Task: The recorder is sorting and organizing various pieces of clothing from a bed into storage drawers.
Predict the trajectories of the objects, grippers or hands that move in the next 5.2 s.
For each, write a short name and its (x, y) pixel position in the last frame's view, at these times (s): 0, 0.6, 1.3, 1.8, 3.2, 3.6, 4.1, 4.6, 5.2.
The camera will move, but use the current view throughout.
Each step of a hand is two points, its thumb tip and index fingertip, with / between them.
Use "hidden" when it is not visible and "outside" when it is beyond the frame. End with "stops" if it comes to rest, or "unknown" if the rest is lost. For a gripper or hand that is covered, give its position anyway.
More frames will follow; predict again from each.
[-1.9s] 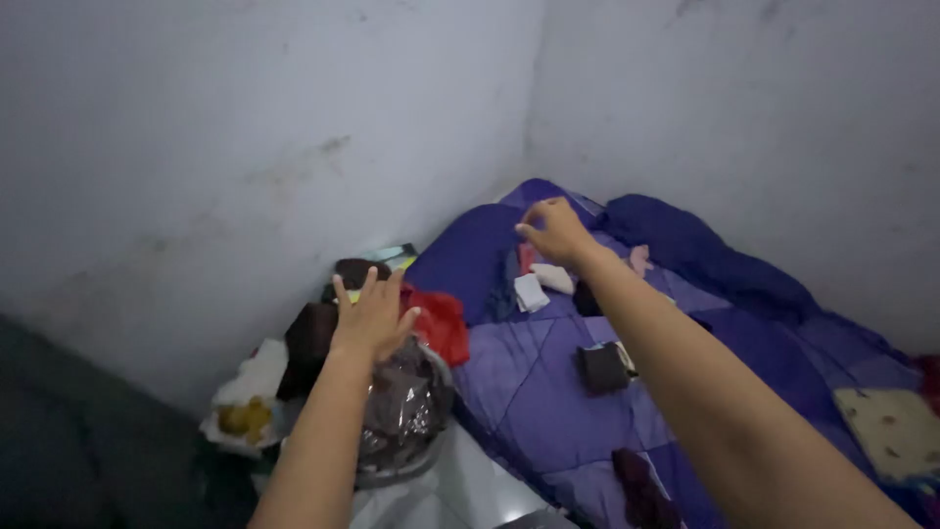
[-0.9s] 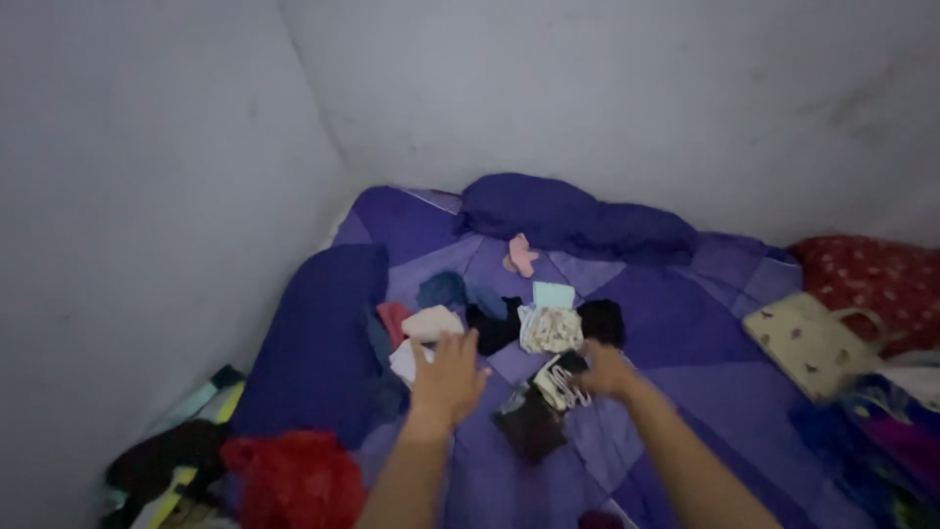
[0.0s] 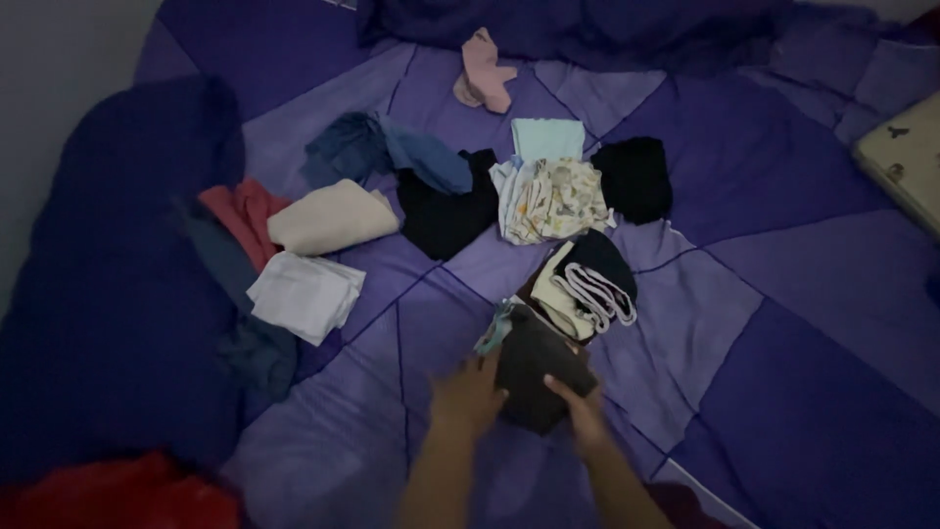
dark brown folded clothes stack: (538, 370) (539, 336) hidden hidden hidden hidden hidden hidden hidden
left hand: (504, 394)/(492, 344) (524, 391)/(442, 371) unknown
right hand: (551, 380)/(573, 362) (587, 353)/(558, 346) unknown

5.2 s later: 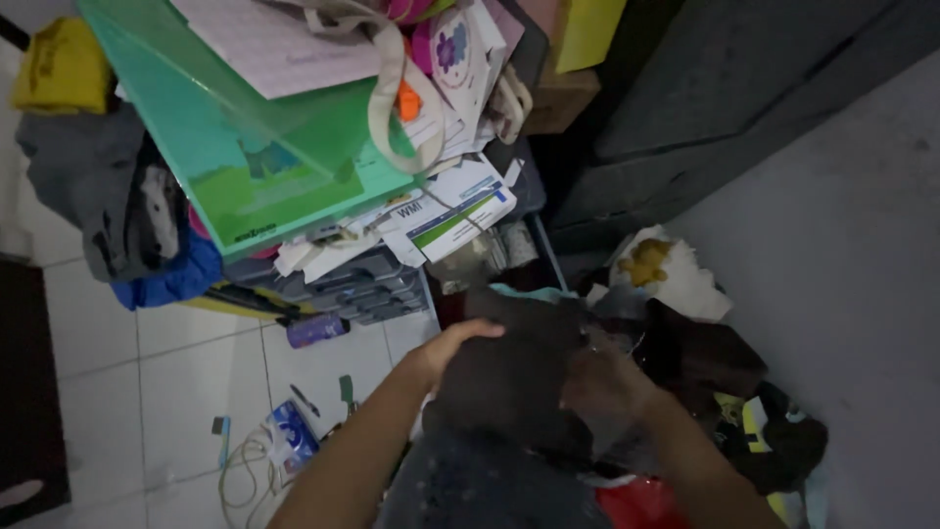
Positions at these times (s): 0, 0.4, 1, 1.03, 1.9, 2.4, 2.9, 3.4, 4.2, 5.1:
dark brown folded clothes stack: (514, 367) (594, 379) (613, 374) (607, 374) (495, 356) (482, 340) (474, 336) (478, 333) (472, 343) (460, 325)
left hand: (496, 328)/(517, 343) (595, 345)/(586, 361) (482, 340)/(477, 326) (483, 349)/(483, 325) (460, 283)/(461, 275) (465, 287)/(468, 271) (459, 299)/(461, 298) (478, 314)/(478, 319) (491, 309)/(486, 309) (449, 372)/(455, 295)
right hand: (595, 341)/(571, 351) (663, 355)/(622, 362) (643, 362)/(631, 374) (641, 362)/(625, 374) (503, 339)/(516, 334) (490, 308)/(494, 319) (484, 299)/(477, 316) (500, 305)/(508, 303) (459, 321)/(474, 319) (468, 315)/(464, 303)

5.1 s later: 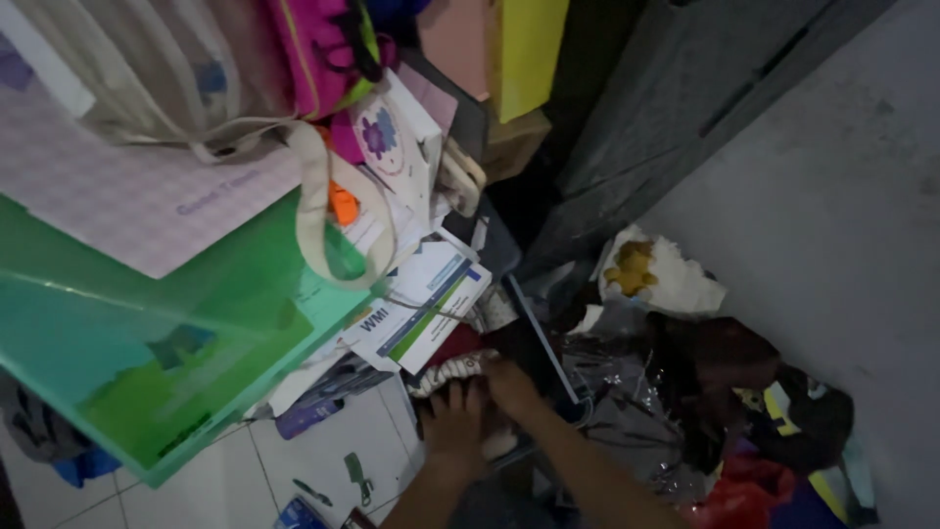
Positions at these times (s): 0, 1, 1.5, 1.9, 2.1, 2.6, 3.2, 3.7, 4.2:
blue-grey plastic drawer: (492, 375) (495, 374) (469, 327) (483, 298) hidden hidden hidden hidden hidden
left hand: (483, 475)/(468, 382) (522, 454)/(513, 394) (460, 374)/(455, 332) (506, 384)/(494, 338) (610, 367)/(620, 327) outside outside outside outside
right hand: (482, 386)/(474, 373) (553, 413)/(538, 423) (484, 314)/(468, 307) (519, 313)/(504, 307) (657, 325)/(645, 322) outside outside outside outside

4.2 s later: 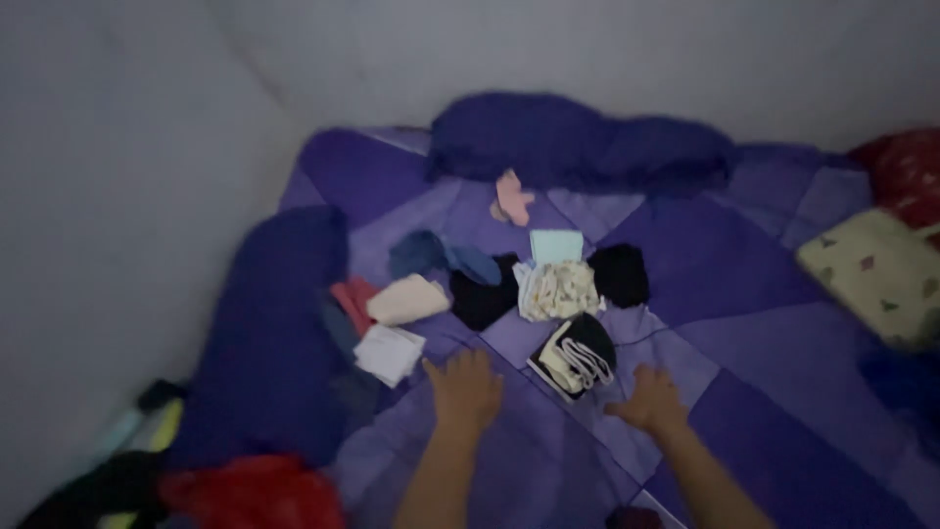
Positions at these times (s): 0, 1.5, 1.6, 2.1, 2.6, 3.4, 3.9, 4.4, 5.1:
black and cream folded clothes stack: (573, 357) (739, 386) (770, 410) outside hidden outside outside outside outside
left hand: (499, 377)/(479, 354) (745, 392)/(752, 404) (785, 435)/(785, 442) outside unknown
right hand: (603, 411)/(637, 374) (927, 519)/(899, 438) outside unknown

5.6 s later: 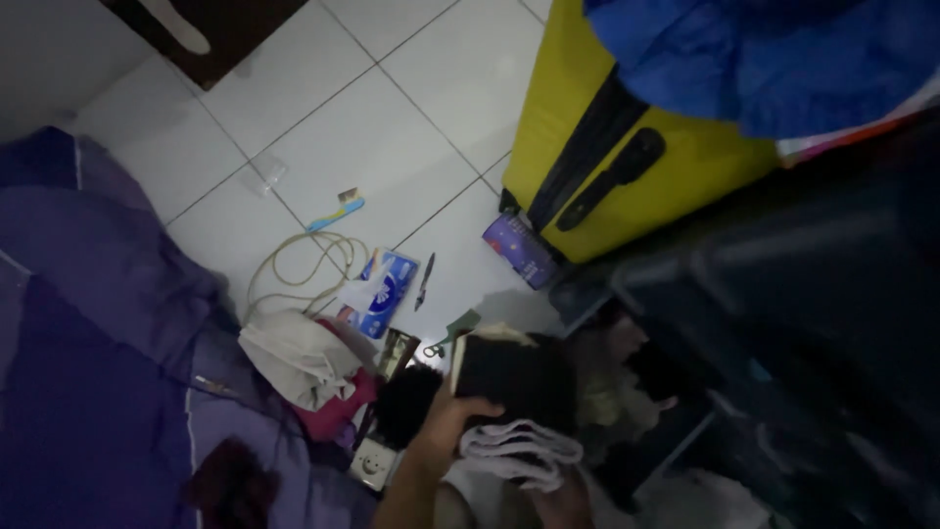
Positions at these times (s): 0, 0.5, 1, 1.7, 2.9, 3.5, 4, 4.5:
black and cream folded clothes stack: (514, 408) (636, 434) (609, 393) hidden hidden hidden hidden hidden
maroon garment: (232, 485) (232, 485) (232, 485) (232, 485) (232, 485) (232, 485) (232, 485) (274, 514)
blue-grey plastic drawer: (624, 411) (600, 397) (600, 397) (622, 355) hidden hidden hidden hidden
left hand: (493, 412)/(492, 372) (604, 426)/(590, 397) (591, 416)/(596, 365) (642, 369)/(638, 362) outside unknown
right hand: (564, 456)/(546, 442) (643, 480)/(638, 469) (592, 425)/(603, 384) (626, 451)/(625, 422) outside outside outside (274, 468)/(230, 479)

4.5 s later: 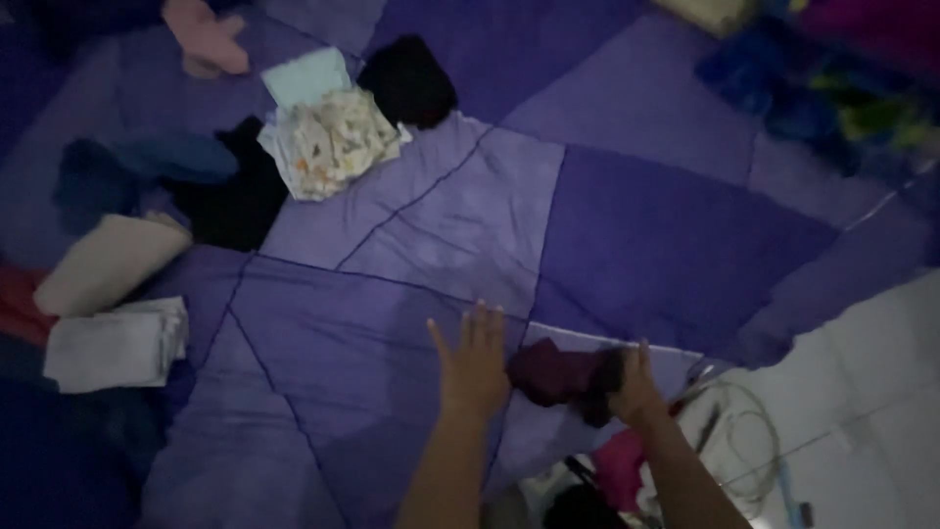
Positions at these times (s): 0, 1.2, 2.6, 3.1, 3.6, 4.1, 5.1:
maroon garment: (566, 376) hidden hidden outside outside outside outside

